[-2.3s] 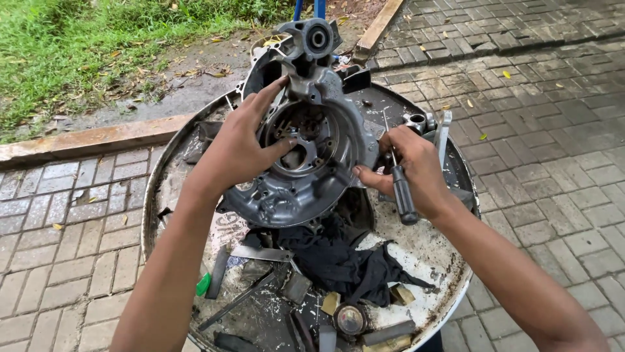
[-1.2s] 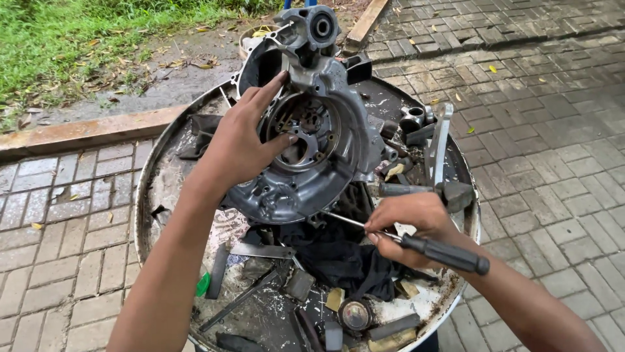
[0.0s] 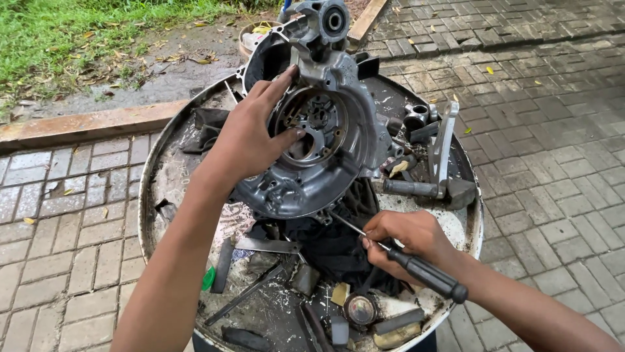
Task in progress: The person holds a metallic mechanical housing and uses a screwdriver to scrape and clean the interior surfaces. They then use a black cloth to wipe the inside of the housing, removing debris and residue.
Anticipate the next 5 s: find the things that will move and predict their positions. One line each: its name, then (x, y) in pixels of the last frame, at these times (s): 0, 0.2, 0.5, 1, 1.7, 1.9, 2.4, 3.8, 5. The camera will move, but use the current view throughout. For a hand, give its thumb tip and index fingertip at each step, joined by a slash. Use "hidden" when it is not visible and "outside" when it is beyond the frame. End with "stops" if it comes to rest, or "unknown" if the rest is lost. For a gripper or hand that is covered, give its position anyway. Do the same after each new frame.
black-handled screwdriver: (394, 253) (392, 258) (383, 266) (391, 255) (384, 228) (400, 214) (431, 211) (434, 253) (350, 248)
right hand: (367, 243)/(374, 247) (368, 246)/(375, 250) (359, 251)/(369, 257) (364, 243)/(374, 246) (356, 220)/(367, 233) (370, 211)/(371, 225) (398, 209)/(405, 219) (401, 240)/(412, 247) (331, 237)/(348, 248)

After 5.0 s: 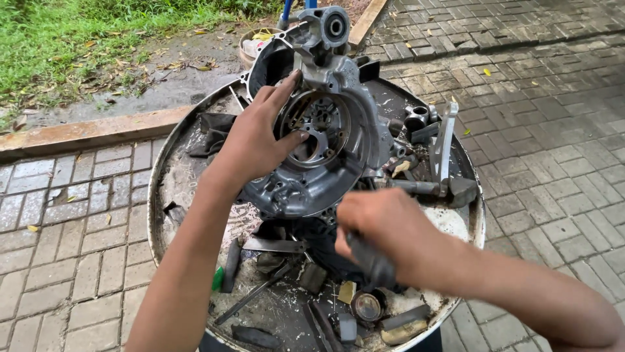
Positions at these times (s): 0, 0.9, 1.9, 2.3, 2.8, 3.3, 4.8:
black-handled screwdriver: (356, 244) (387, 284) (382, 256) (405, 219) (426, 213) (409, 298) (421, 260)
right hand: (337, 234)/(354, 245) (364, 265)/(380, 279) (359, 240)/(376, 257) (374, 211)/(388, 232) (399, 206)/(420, 221) (384, 287)/(395, 294) (389, 250)/(399, 252)

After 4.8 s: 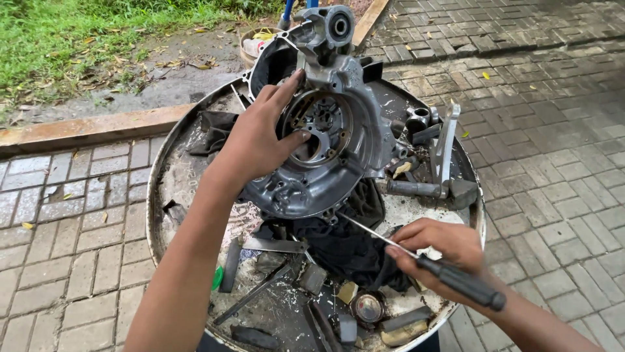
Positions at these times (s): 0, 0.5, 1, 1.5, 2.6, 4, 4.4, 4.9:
black-handled screwdriver: (422, 261) (402, 246) (379, 287) (389, 270) (451, 234) (372, 275) (386, 263) (388, 261)
right hand: (390, 250)/(400, 252) (373, 241)/(382, 245) (358, 259)/(377, 269) (370, 250)/(387, 261) (422, 227)/(440, 242) (355, 245)/(371, 267) (363, 236)/(384, 258) (369, 237)/(384, 259)

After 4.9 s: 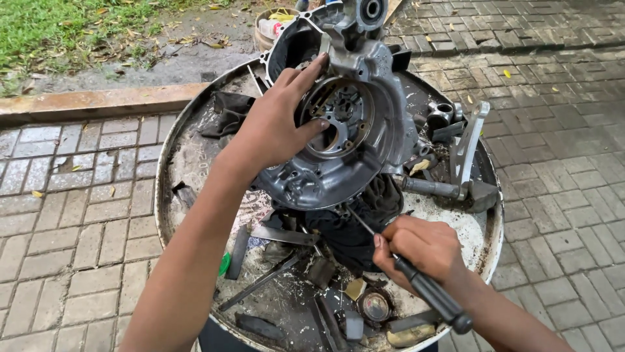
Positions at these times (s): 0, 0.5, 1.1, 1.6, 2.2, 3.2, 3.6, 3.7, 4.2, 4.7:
black-handled screwdriver: (398, 261) (393, 269) (407, 261) (404, 267) (411, 265) (356, 311) (356, 311) (356, 311) (356, 311) (433, 267)
long metal socket wrench: (261, 283) (261, 283) (261, 283) (261, 283) (261, 283) (261, 283) (261, 283) (261, 283) (261, 283) (329, 273)
right hand: (383, 236)/(397, 261) (375, 240)/(392, 267) (390, 235)/(406, 260) (386, 241)/(399, 264) (385, 237)/(405, 261) (340, 284)/(337, 280) (394, 216)/(398, 208) (393, 215)/(400, 210) (328, 310)/(353, 297) (406, 271)/(391, 249)

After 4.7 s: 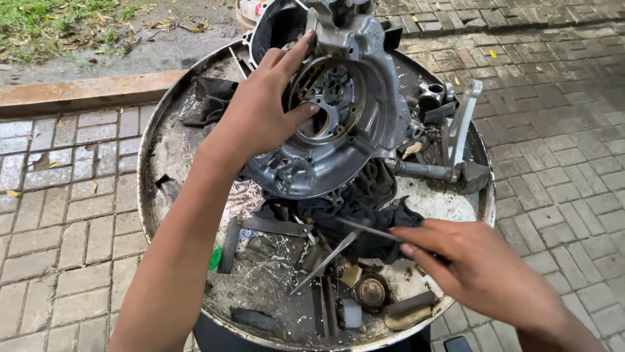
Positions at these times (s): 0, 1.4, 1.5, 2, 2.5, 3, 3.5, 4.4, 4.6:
black-handled screwdriver: (430, 250) (431, 245) (420, 244) (383, 233) (447, 217) (459, 215) (443, 224) (456, 233) (447, 234)
long metal socket wrench: (325, 261) (312, 261) (312, 262) (273, 258) stops
right hand: (403, 256)/(387, 235) (398, 247)/(416, 250) (383, 247)/(399, 251) (360, 240)/(361, 240) (411, 219)/(419, 215) (418, 214)/(432, 216) (413, 229)/(416, 232) (404, 250)/(399, 191) (423, 235)/(414, 226)

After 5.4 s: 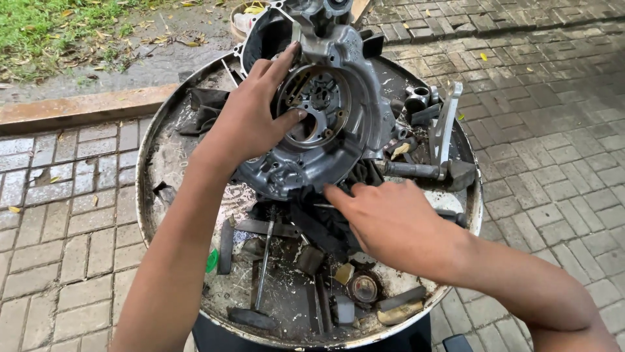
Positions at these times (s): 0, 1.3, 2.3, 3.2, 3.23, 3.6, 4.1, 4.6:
black-handled screwdriver: (435, 214) (408, 201) hidden hidden hidden (422, 239) (424, 229) (342, 200)
black cloth: (332, 227) (347, 225) (342, 212) (341, 203) (342, 203) (340, 229) (340, 230) (322, 222)
left hand: (304, 114)/(295, 40) (320, 149)/(352, 123) (314, 179)/(315, 179) (317, 188)/(331, 178) (316, 189)/(331, 181) (314, 164)/(326, 155) (321, 191)/(325, 177) (314, 186)/(317, 185)
right hand: (359, 212)/(333, 188) (393, 213)/(358, 188) (377, 198)/(349, 155) (339, 172)/(355, 197) (342, 176)/(358, 200) (390, 248)/(423, 257) (382, 228)/(416, 247) (313, 206)/(312, 195)

